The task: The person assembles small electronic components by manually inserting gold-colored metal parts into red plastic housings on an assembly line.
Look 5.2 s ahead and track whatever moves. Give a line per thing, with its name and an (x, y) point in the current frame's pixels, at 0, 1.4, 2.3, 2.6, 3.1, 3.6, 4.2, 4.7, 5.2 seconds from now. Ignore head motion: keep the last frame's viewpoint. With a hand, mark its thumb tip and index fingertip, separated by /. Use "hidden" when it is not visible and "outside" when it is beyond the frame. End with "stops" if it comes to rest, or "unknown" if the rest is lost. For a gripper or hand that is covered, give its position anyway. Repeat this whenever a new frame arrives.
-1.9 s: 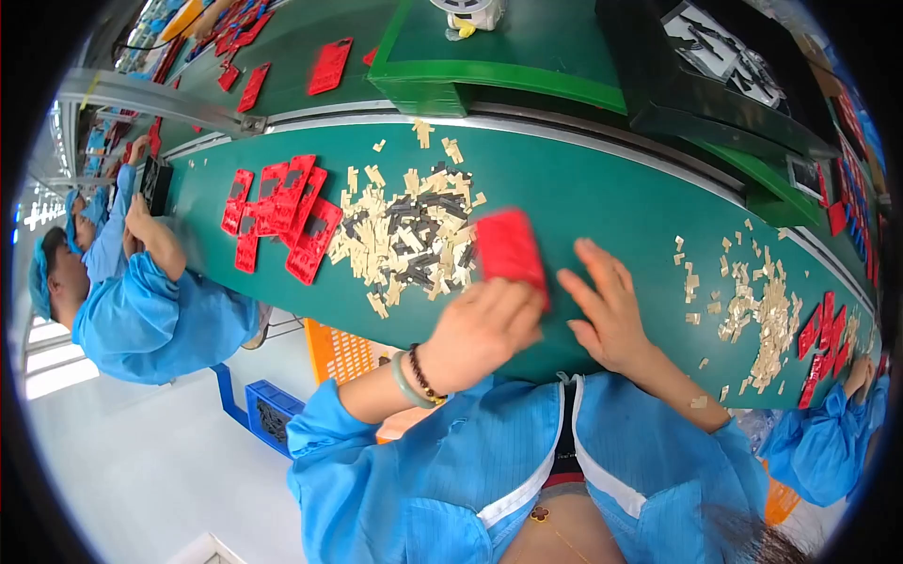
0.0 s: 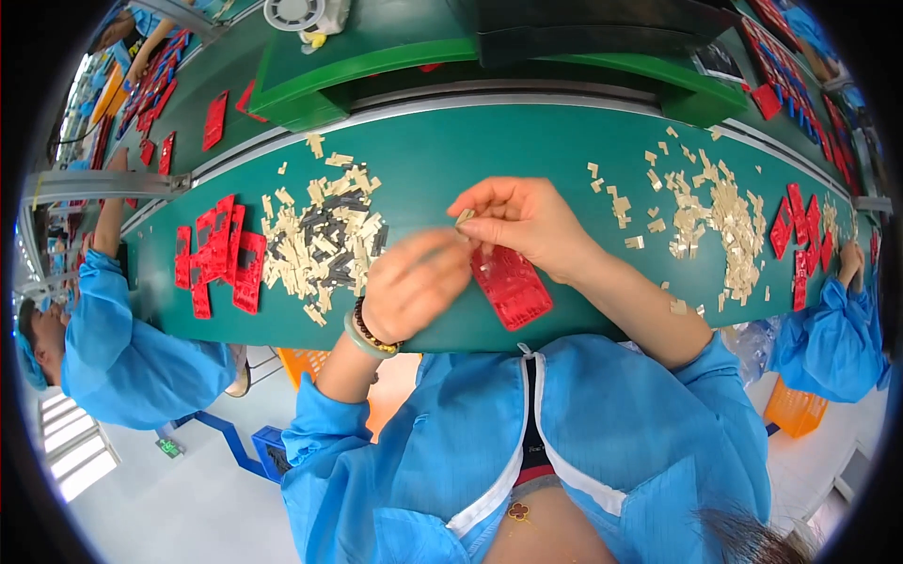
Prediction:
red plastic housing: (508, 282) (508, 282) (508, 282) (508, 282) (521, 275) (521, 278) (514, 272) (525, 277) (205, 128)
small black adhesive strip: (464, 219) (505, 245) (502, 237) (507, 251) (522, 221) (507, 232) hidden hidden hidden
left hand: (453, 270)/(462, 259) (504, 260)/(503, 255) (491, 237)/(491, 227) (493, 261)/(495, 240) (518, 295)/(519, 254) (517, 290)/(514, 256) (511, 282)/(512, 253) (533, 267)/(523, 224) (225, 153)/(205, 126)
right hand: (468, 224)/(450, 208) (520, 252)/(520, 245) (561, 269)/(569, 255) (523, 269)/(517, 252) (530, 221)/(530, 220) (518, 231)/(519, 233) (538, 252)/(533, 233) (550, 329)/(545, 311) (466, 282)/(431, 259)

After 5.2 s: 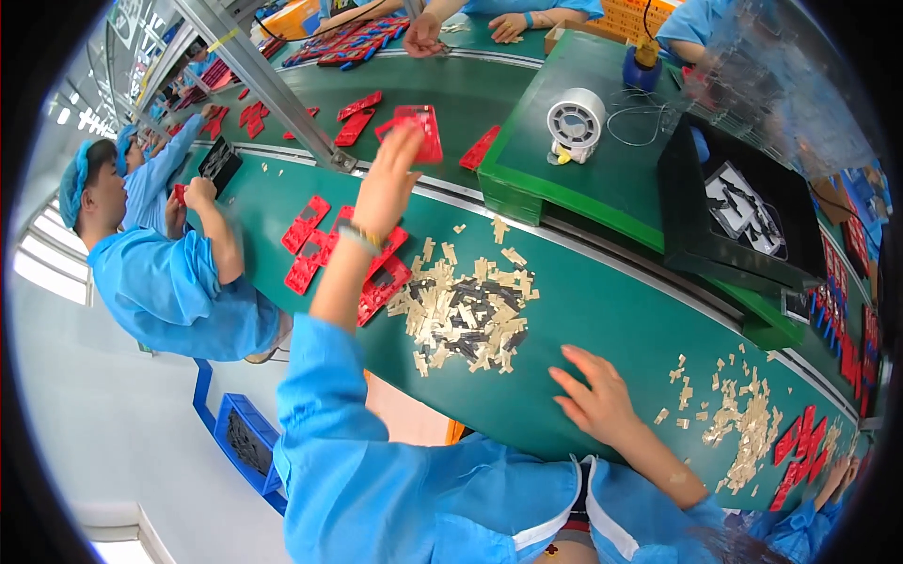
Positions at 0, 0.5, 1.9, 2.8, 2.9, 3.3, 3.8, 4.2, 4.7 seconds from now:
red plastic housing: (415, 135) (393, 127) (393, 127) hidden hidden hidden hidden hidden hidden
red plastic housing: hidden hidden hidden hidden hidden hidden (474, 147) (619, 403) (619, 403)
red plastic housing: (381, 290) (381, 290) (381, 290) (400, 152) (423, 88) hidden hidden hidden hidden
red plastic housing: (303, 269) (303, 269) (325, 262) hidden hidden hidden hidden hidden hidden
left hand: (422, 172)/(424, 137) (329, 222)/(302, 209) (335, 240)/(311, 211) (404, 177)/(386, 140) (419, 113)/(401, 81) (456, 136)/(428, 109) (469, 168)/(454, 143) (555, 345)/(554, 324) (497, 277)/(496, 272)
right hand: (562, 400)/(554, 372) (454, 314)/(445, 282) (431, 305)/(413, 290) (672, 416)/(668, 405) (666, 423)/(663, 411) (657, 427)/(664, 409) (614, 414)/(635, 371) (743, 405)/(750, 384) (680, 405)/(687, 390)

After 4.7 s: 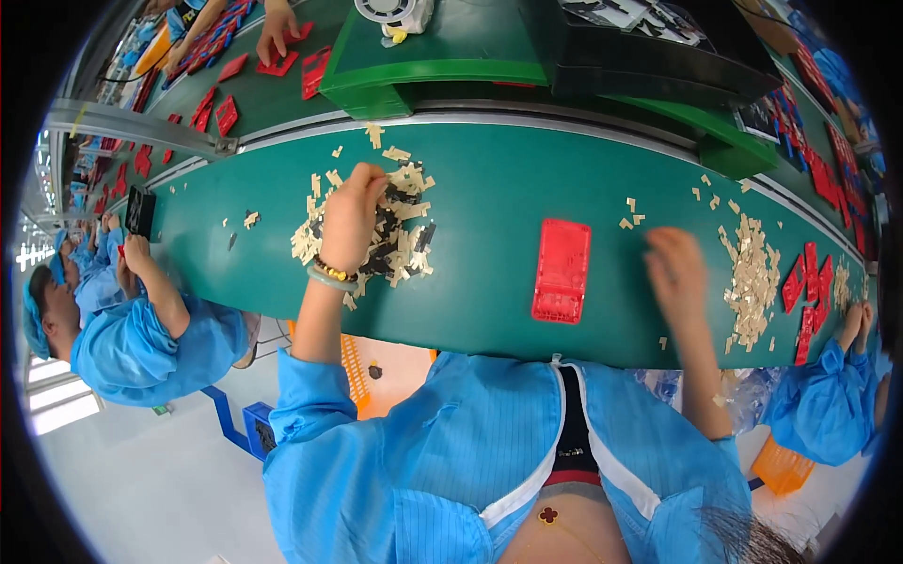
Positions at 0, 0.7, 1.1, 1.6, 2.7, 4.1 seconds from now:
small black adhesive strip: hidden (533, 225) (544, 247) (564, 273) (581, 226) (558, 231)
left hand: (384, 185)/(382, 180) (517, 232)/(521, 229) (541, 258)/(548, 243) (548, 280)/(557, 262) (561, 296)/(568, 261) (565, 288)/(565, 260)
right hand: (649, 257)/(651, 237) (547, 218)/(548, 209) (556, 254)/(559, 247) (565, 282)/(579, 266) (596, 226)/(594, 222) (567, 231)/(571, 229)

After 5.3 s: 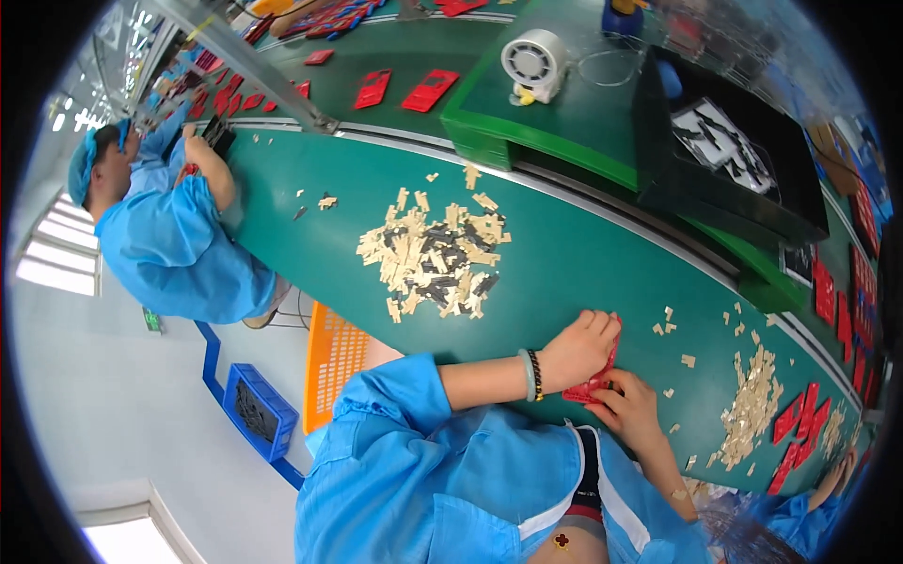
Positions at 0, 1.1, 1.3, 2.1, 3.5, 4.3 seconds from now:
red plastic housing: (594, 367) (358, 87) stops
red plastic housing: (430, 90) (395, 93) (476, 209) (597, 361) (617, 372) (617, 372)
small black adhesive strip: hidden hidden hidden (370, 212) (583, 325) (612, 341)
left hand: (599, 348)/(612, 319) (421, 112)/(425, 103) (503, 292)/(525, 261) (366, 204)/(368, 201) (578, 335)/(585, 330) (603, 349)/(608, 351)
right hand: (590, 410)/(599, 396) (631, 369)/(633, 341) (606, 355)/(614, 320) (600, 412)/(601, 379) (591, 338)/(597, 323) (625, 338)/(612, 336)

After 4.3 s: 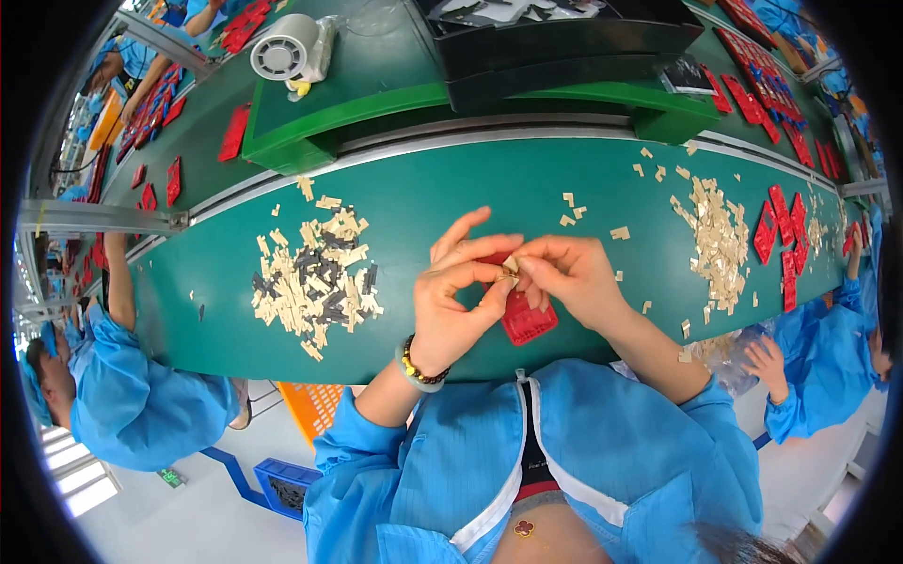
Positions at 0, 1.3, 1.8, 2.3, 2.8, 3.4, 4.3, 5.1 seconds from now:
red plastic housing: (522, 299) (515, 292) (512, 294) (515, 293) (521, 289) (313, 232) (190, 162) (190, 162)
red plastic housing: hidden hidden hidden hidden hidden hidden (445, 273) (502, 298)
small black adhesive strip: (509, 268) (501, 225) (496, 246) (504, 248) hidden hidden hidden hidden
left hand: (504, 282)/(508, 282) (491, 280)/(486, 247) (510, 306)/(506, 273) (504, 304)/(505, 275) (518, 271)/(511, 237) (332, 285)/(336, 263) (473, 330)/(473, 298) (369, 238)/(356, 211)
right hand: (522, 257)/(508, 263) (513, 229)/(518, 221) (500, 239)/(506, 241) (509, 250)/(511, 241) (541, 335)/(535, 300) (425, 327)/(399, 296) (502, 317)/(487, 280) (493, 297)/(484, 265)

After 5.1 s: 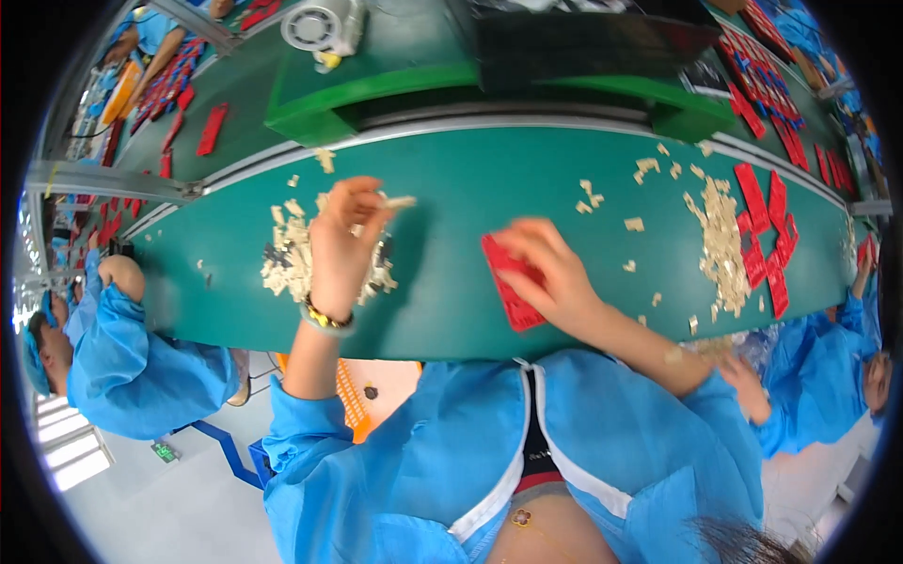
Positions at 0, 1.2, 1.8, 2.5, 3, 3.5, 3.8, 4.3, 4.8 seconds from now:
red plastic housing: (515, 279) (524, 283) (524, 283) (519, 283) (519, 283) (520, 267) (520, 283) (516, 277) (191, 149)
small black adhesive strip: (398, 203) (532, 253) (534, 276) (504, 238) (501, 239) (512, 225) hidden hidden hidden
left hand: (386, 213)/(375, 185) (514, 261)/(520, 246) (522, 284)/(529, 268) (520, 303)/(510, 265) (522, 305)/(510, 263) (519, 288)/(508, 251) (522, 265)/(517, 235) (520, 268)/(519, 232) (214, 177)/(195, 154)
right hand: (507, 278)/(500, 245) (545, 254)/(553, 237) (542, 290)/(554, 275) (506, 229)/(514, 234) (507, 233)/(514, 237) (530, 237)/(530, 226) (535, 337)/(532, 301) (538, 323)/(541, 307) (527, 227)/(516, 184)

